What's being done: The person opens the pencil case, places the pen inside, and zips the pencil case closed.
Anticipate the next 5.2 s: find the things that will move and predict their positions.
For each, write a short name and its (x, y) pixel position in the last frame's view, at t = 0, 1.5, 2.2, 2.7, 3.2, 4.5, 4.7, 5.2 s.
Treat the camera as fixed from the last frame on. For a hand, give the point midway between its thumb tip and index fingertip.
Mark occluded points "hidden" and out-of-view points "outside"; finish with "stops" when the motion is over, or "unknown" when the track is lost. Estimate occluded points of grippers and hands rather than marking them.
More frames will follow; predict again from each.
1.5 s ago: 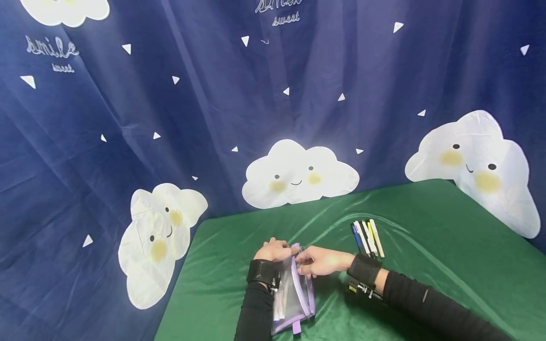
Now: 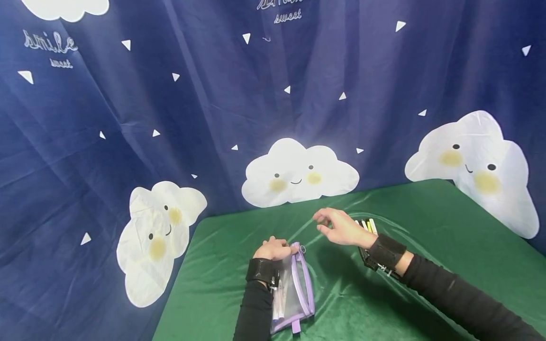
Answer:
cream pen: (374, 227) (374, 227) (374, 227) (374, 227) (374, 227) (384, 240) (384, 239) (385, 228)
right hand: (317, 225) (362, 189) (370, 196) (371, 208) (374, 218) (378, 222) (377, 224) (374, 215)

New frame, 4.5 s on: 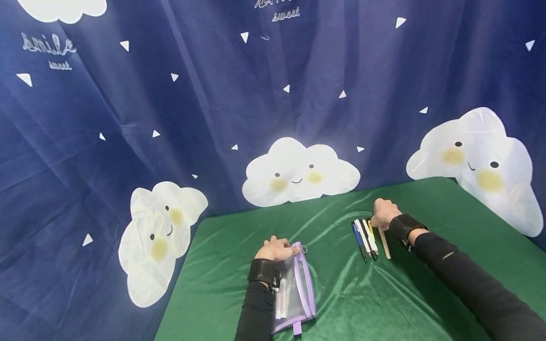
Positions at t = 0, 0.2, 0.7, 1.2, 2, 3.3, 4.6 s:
cream pen: (384, 241) (384, 239) (386, 228) (380, 215) (360, 207) (330, 216) (309, 243)
right hand: (379, 221) (378, 223) (375, 214) (373, 197) (360, 186) (342, 199) (320, 224)

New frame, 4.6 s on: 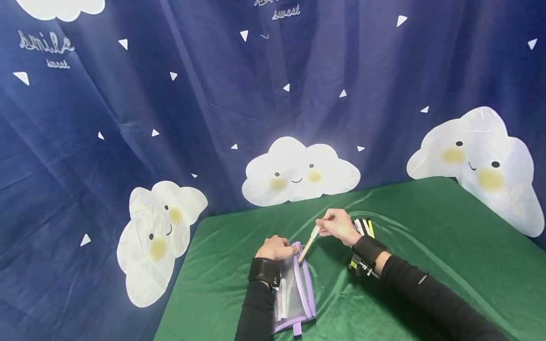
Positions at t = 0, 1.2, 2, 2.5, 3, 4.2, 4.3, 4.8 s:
cream pen: (309, 243) (292, 264) (285, 276) (282, 284) (282, 287) hidden hidden hidden
right hand: (320, 224) (306, 249) (293, 262) (290, 265) (290, 267) (286, 285) stops

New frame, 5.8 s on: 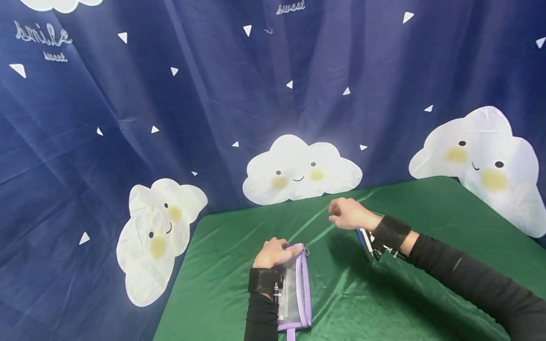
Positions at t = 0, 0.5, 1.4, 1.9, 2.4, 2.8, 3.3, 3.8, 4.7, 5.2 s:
yellow and black pen: (375, 235) (375, 235) (375, 235) (375, 235) (375, 236) (376, 237) (375, 237) (378, 235) (355, 213) (336, 218)
right hand: (331, 218) (359, 199) (376, 211) (372, 220) (370, 222) (372, 224) (372, 226) (375, 218) (353, 194) (338, 198)

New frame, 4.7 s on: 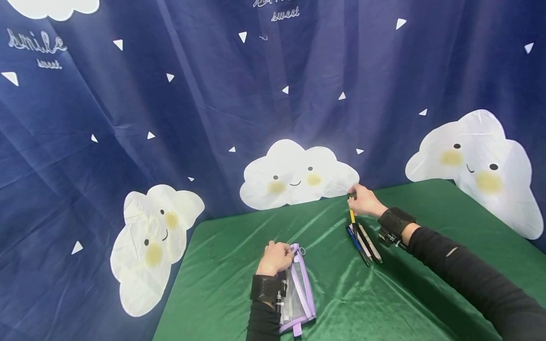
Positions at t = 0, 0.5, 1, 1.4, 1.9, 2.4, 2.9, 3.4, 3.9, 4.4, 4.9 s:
yellow and black pen: (352, 217) (334, 222) (318, 228) (308, 236) (300, 245) (299, 245) (292, 256) (284, 269) (281, 276) hidden hidden
right hand: (349, 198) (335, 202) (323, 211) (315, 221) (308, 233) (307, 232) (299, 244) (292, 257) (291, 271) (295, 290) (298, 304)

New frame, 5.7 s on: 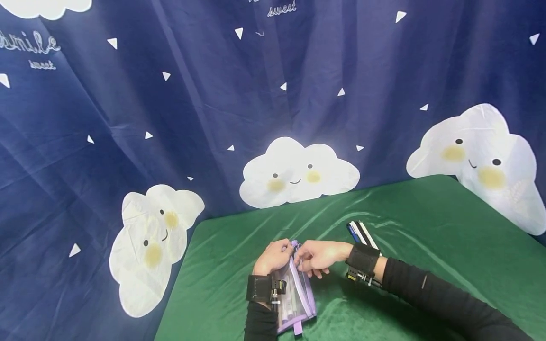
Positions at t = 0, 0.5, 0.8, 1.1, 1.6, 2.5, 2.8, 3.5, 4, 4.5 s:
white pen: (369, 237) (369, 237) (369, 237) (369, 237) (369, 237) (369, 237) (370, 247) (388, 249) (392, 240) (376, 230)
right hand: (300, 272) (311, 244) (327, 229) (337, 224) (350, 219) (357, 226) (363, 227) (367, 225) (369, 217) (361, 207)

